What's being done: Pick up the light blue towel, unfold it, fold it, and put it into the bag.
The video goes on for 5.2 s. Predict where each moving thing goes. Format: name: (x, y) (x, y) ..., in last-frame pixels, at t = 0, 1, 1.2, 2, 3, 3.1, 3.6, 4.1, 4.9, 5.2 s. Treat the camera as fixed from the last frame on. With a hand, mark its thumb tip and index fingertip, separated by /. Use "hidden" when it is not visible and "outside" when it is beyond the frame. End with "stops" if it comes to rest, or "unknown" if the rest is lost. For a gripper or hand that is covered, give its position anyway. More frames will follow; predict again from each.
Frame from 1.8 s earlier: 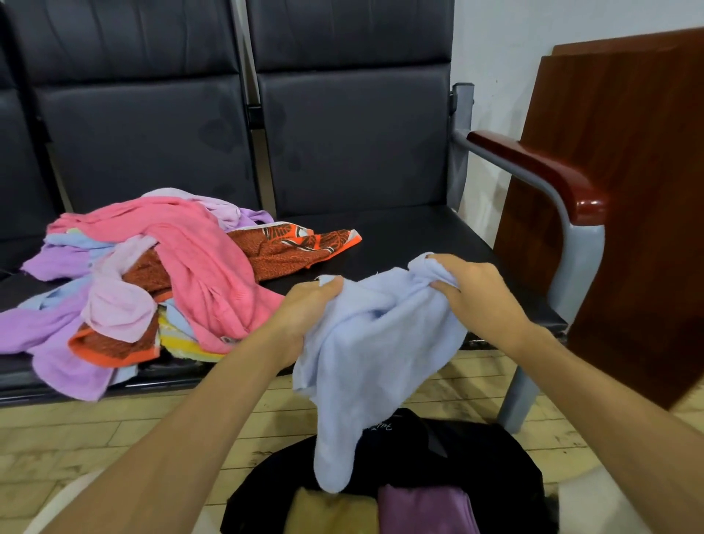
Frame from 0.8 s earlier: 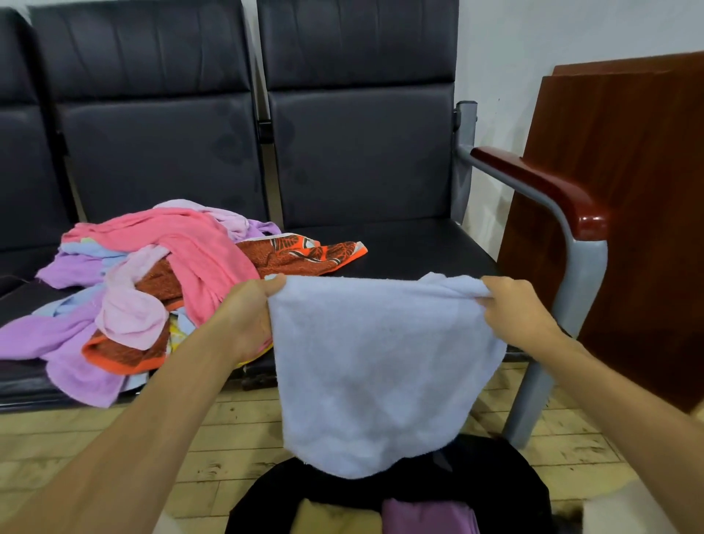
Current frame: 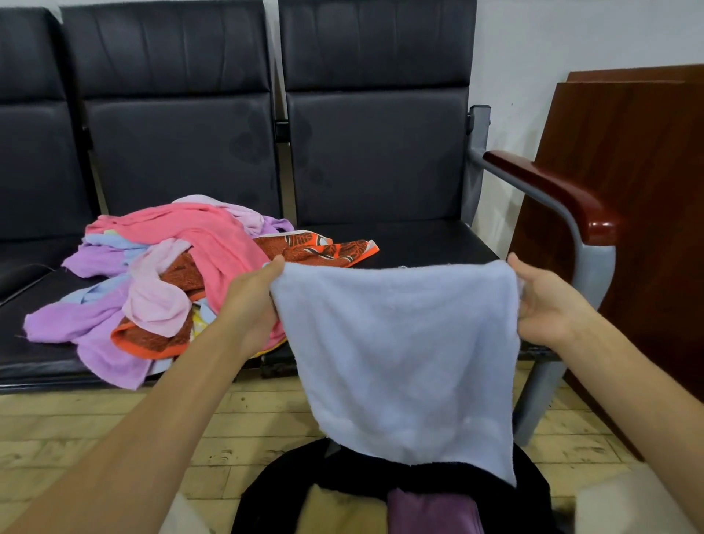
light blue towel: (405, 358) (411, 283) (412, 299) (400, 270) (405, 274) (402, 272) (397, 316) (399, 324) stops
left hand: (284, 258)/(297, 273) (221, 81)/(218, 105) (209, 67)/(197, 92) (204, 91)/(195, 88) (261, 153)/(268, 153) (268, 163)/(267, 159) (311, 265)/(307, 264) (331, 327)/(345, 290) (296, 321)/(310, 303) (289, 339)/(310, 335)
right hand: (500, 259)/(481, 265) (641, 69)/(625, 81) (620, 47)/(606, 74) (598, 82)/(595, 60) (543, 137)/(556, 130) (526, 153)/(540, 134) (490, 248)/(482, 254) (481, 301)/(476, 312) (515, 287)/(504, 283) (499, 321)/(516, 345)

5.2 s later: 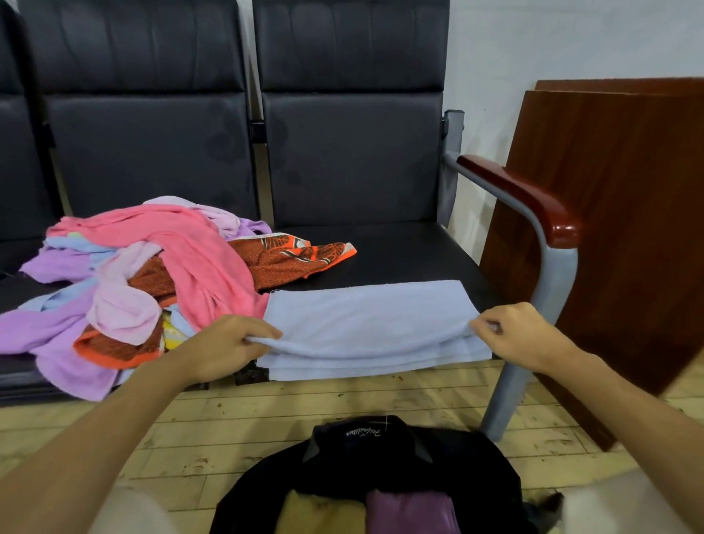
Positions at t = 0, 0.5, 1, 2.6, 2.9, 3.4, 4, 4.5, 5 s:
light blue towel: (374, 328) (370, 331) (374, 329) (434, 331) (433, 332) (410, 328) (391, 365) (414, 492) outside
left hand: (264, 344)/(285, 339) (273, 330)/(266, 324) (297, 326)/(278, 322) (459, 286)/(457, 305) (415, 303)/(420, 294) (354, 334)/(355, 318) (357, 346)/(381, 361) (376, 459)/(380, 449) (389, 530)/(377, 503)
right hand: (470, 321)/(486, 344) (457, 309)/(480, 308) (453, 296)/(460, 306) (457, 298)/(452, 307) (467, 278)/(447, 306) (433, 294)/(437, 280) (415, 307)/(401, 301) (440, 462)/(429, 434) (449, 527)/(449, 493)

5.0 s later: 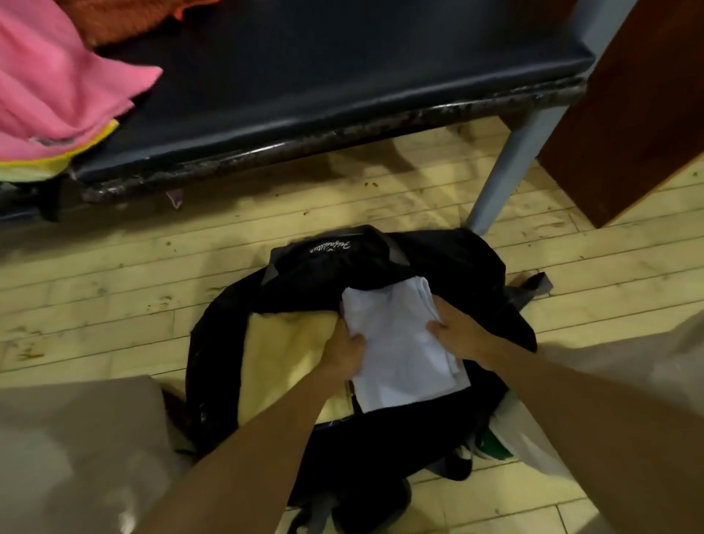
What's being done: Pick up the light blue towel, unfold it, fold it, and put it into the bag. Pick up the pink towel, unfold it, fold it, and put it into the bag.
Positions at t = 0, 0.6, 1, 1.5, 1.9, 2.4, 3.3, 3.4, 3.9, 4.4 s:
light blue towel: (400, 345) (399, 351) (387, 363) stops
pink towel: (49, 83) (49, 83) (49, 83) (49, 83) (49, 83) (34, 7) (195, 84) (210, 94) (228, 105) (258, 143)
left hand: (364, 331)/(352, 309) (351, 330)/(356, 329) (282, 243)/(296, 228) outside outside outside outside outside/(92, 10) (155, 52)/(147, 12) (181, 55)/(220, 93)
right hand: (427, 320)/(429, 290) (446, 321)/(445, 324) (345, 208)/(337, 212) (46, 7)/outside outside outside outside outside (278, 73)/(285, 107) (253, 96)/(257, 120)

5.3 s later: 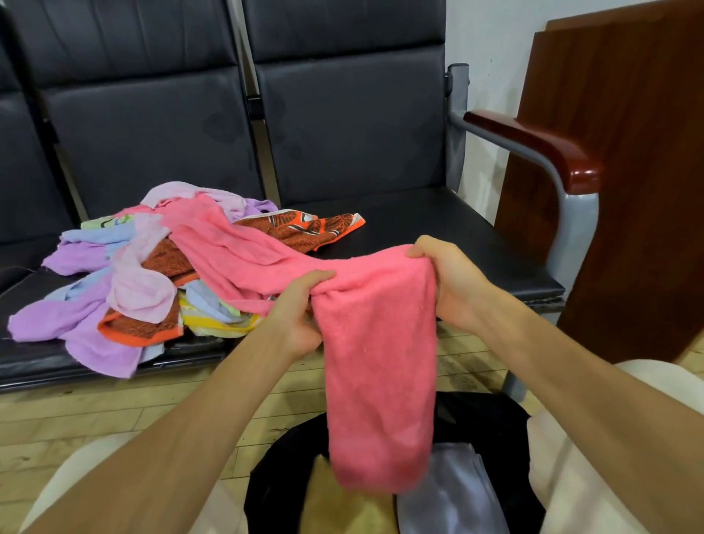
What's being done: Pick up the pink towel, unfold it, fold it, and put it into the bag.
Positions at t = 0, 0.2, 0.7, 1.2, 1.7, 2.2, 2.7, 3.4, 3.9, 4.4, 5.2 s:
pink towel: (368, 325) (374, 334) (367, 307) (381, 312) (376, 320) (372, 335) (361, 337) (409, 240) (410, 263) (392, 244) (398, 259)
left hand: (336, 277)/(341, 285) (342, 287)/(348, 291) (332, 268)/(340, 278) (323, 311)/(323, 304) (317, 304)/(305, 316) (314, 300)/(324, 298) (260, 230)/(286, 235) (192, 17)/(217, 32) (168, 6)/(189, 27) (192, 22)/(191, 41) (195, 85)/(189, 48)
right hand: (402, 258)/(409, 267) (384, 274)/(379, 274) (408, 239)/(391, 256) (455, 254)/(451, 254) (452, 276)/(440, 274) (426, 272)/(425, 276) (460, 247)/(441, 235) (633, 4)/outside outside outside/(603, 0) (594, 58)/(597, 4)

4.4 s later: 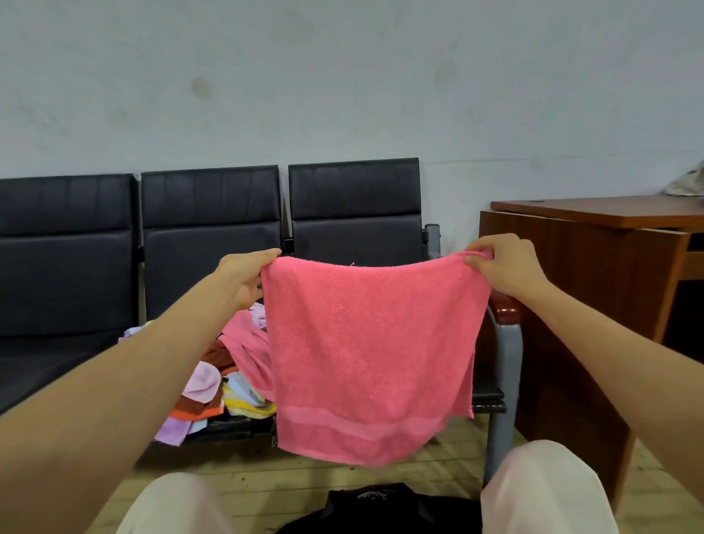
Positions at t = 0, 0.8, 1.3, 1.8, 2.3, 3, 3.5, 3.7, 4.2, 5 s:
pink towel: (372, 355) (375, 365) (376, 354) (380, 353) (376, 366) (383, 392) (377, 377) stops
left hand: (287, 255)/(282, 258) (284, 280)/(281, 261) (277, 261)/(277, 263) (291, 271)/(291, 270) (301, 310)/(304, 312) (335, 378)/(342, 360) (321, 356)/(327, 349) (314, 351)/(321, 344) (313, 378)/(316, 379) (315, 384)/(309, 395)
right hand: (466, 254)/(461, 252) (459, 275)/(460, 251) (459, 253)/(465, 254) (468, 257)/(463, 257) (442, 288)/(437, 291) (418, 363)/(415, 360) (425, 338)/(419, 336) (432, 333)/(427, 328) (439, 357)/(434, 350) (437, 379)/(451, 394)

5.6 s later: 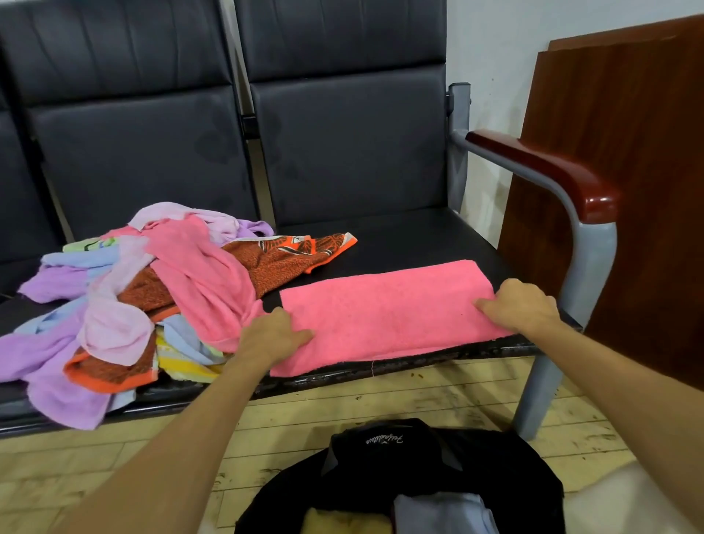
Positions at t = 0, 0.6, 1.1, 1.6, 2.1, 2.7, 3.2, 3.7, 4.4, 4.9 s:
pink towel: (387, 315) (391, 319) (410, 324) (432, 320) (474, 317) (450, 317) (433, 327) (412, 358) outside outside
left hand: (311, 327)/(284, 328) (307, 319)/(285, 319) (317, 312)/(303, 315) (357, 271)/(359, 264) (471, 273)/(480, 283) (402, 318)/(417, 299) (382, 338)/(388, 324) (387, 364)/(415, 385) (327, 532)/(328, 511) outside
right hand: (476, 297)/(499, 311) (474, 306)/(493, 298) (496, 296)/(504, 294) (502, 294)/(499, 297) (507, 287)/(492, 297) (477, 276)/(490, 291) (452, 276)/(444, 282) (434, 306)/(430, 319) (393, 507)/(401, 473) outside/(393, 523)

